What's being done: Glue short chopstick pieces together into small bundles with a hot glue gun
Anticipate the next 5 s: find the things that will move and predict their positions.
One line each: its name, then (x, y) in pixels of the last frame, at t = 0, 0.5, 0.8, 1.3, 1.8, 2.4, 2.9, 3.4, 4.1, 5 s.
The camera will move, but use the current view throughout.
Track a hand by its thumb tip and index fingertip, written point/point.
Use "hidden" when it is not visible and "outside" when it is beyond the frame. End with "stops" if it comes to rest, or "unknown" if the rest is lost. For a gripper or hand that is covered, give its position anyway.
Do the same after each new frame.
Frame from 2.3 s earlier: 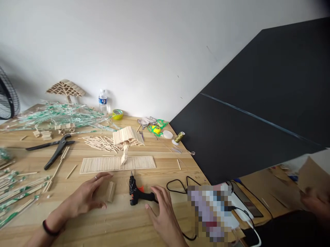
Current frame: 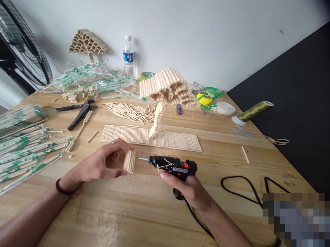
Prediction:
black hot glue gun: (174, 167) (177, 163) (180, 162) (175, 166) (176, 168) (173, 164) (173, 164) (172, 165) (171, 165) (164, 172)
small bundle of short chopstick pieces: (129, 161) (131, 162) (132, 163) (132, 162) (133, 166) (146, 185) (147, 187) (147, 187) (146, 187) (143, 178)
left hand: (127, 170)/(133, 152) (129, 171)/(132, 152) (129, 173)/(134, 151) (128, 174)/(135, 153) (131, 179)/(136, 154) (141, 204)/(155, 172) (142, 205)/(156, 174) (140, 204)/(155, 174) (141, 204)/(156, 175) (140, 190)/(146, 172)
right hand: (160, 171)/(167, 180) (161, 168)/(168, 175) (163, 164)/(171, 175) (160, 170)/(164, 180) (161, 171)/(166, 181) (155, 170)/(155, 173) (154, 172)/(158, 178) (153, 172)/(156, 177) (152, 173)/(156, 178) (143, 192)/(145, 163)

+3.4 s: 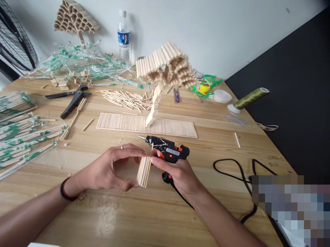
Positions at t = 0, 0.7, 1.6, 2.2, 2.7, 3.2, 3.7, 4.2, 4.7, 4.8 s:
black hot glue gun: (168, 150) (167, 150) (160, 156) (161, 156) (162, 157) (162, 157) (172, 151) (173, 153) stops
small bundle of short chopstick pieces: (144, 171) (143, 171) (140, 162) (139, 161) (140, 160) (140, 161) (133, 154) stops
left hand: (137, 186)/(152, 159) (139, 186)/(153, 159) (137, 174)/(143, 157) (140, 174)/(143, 154) (140, 174)/(144, 153) (138, 174)/(144, 153) (136, 166)/(135, 147) (134, 164)/(133, 145) (132, 167)/(133, 145) (132, 168)/(134, 145)
right hand: (150, 157)/(152, 161) (149, 157)/(152, 162) (140, 174)/(142, 149) (141, 172)/(141, 148) (138, 173)/(142, 148) (137, 175)/(143, 151) (153, 156)/(154, 154) (156, 154)/(160, 160) (156, 157)/(165, 168) (154, 159)/(162, 168)

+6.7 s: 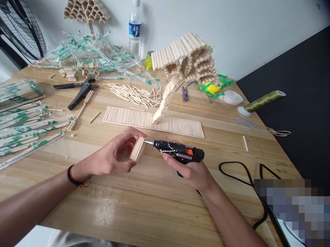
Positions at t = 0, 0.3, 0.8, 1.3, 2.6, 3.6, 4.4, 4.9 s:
black hot glue gun: (179, 152) (180, 150) (180, 150) (180, 150) (183, 146) (152, 160) stops
small bundle of short chopstick pieces: (138, 150) (136, 147) (137, 148) (137, 149) (141, 147) (148, 163) (152, 151) (153, 151)
left hand: (137, 165)/(145, 140) (136, 160)/(146, 136) (136, 161)/(145, 136) (137, 163)/(145, 138) (140, 159)/(142, 138) (150, 183)/(146, 153) (144, 153)/(140, 158) (143, 151)/(140, 153)
right hand: (162, 155)/(164, 158) (162, 152)/(166, 157) (162, 152)/(164, 157) (162, 152)/(168, 160) (167, 147)/(170, 150) (154, 173)/(158, 173) (164, 153)/(166, 154) (162, 152)/(163, 153)

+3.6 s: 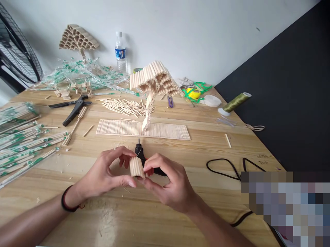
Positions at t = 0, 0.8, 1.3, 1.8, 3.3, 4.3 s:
small bundle of short chopstick pieces: (137, 167) (140, 156) (141, 156) (139, 160) (139, 155) (140, 156)
left hand: (138, 185)/(136, 159) (133, 158)/(131, 164) (132, 157)/(131, 159) (131, 163)/(127, 165) (131, 154)/(130, 153) (135, 157)/(133, 160)
right hand: (142, 176)/(145, 175) (149, 156)/(153, 158) (148, 156)/(151, 157) (147, 163)/(154, 165) (147, 158)/(149, 150) (149, 155)/(152, 156)

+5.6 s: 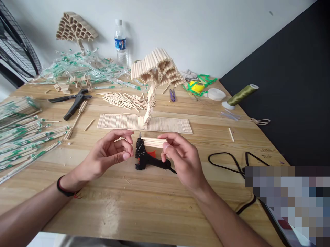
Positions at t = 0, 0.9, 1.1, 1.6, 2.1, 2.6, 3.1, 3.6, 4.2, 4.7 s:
small bundle of short chopstick pieces: (154, 143) (148, 157) (149, 154) (160, 139) (157, 141) stops
left hand: (131, 154)/(134, 136) (133, 164)/(141, 148) (134, 163)/(140, 151) (134, 161)/(137, 152) (136, 168)/(139, 160) (140, 168)/(140, 165) (140, 171)/(138, 165) stops
right hand: (163, 142)/(158, 140) (155, 151)/(150, 153) (158, 147)/(154, 148) (175, 142)/(164, 140) (143, 165)/(139, 167) (145, 162)/(142, 170) (149, 164)/(151, 173) (142, 166)/(142, 172) stops

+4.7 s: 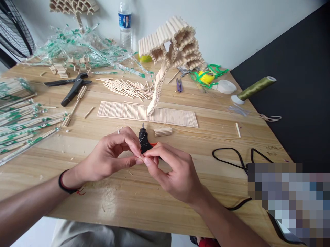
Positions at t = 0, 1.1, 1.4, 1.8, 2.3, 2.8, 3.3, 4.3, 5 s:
small bundle of short chopstick pieces: (163, 131) (163, 131) (163, 131) (163, 134) (164, 127) (113, 119) (119, 133) stops
left hand: (143, 161)/(142, 159) (141, 163)/(140, 159) (133, 143)/(130, 148) (124, 121)/(121, 134) (133, 134)/(136, 129) (124, 133)/(123, 113) (122, 148)/(130, 118) (118, 149)/(128, 118) (117, 148)/(126, 117)
right hand: (146, 157)/(145, 164) (145, 158)/(144, 166) (168, 136)/(155, 132) (165, 136)/(158, 130) (166, 128)/(165, 123) (120, 137)/(117, 125) (124, 150)/(120, 120) (122, 148)/(123, 120) (116, 155)/(123, 117)

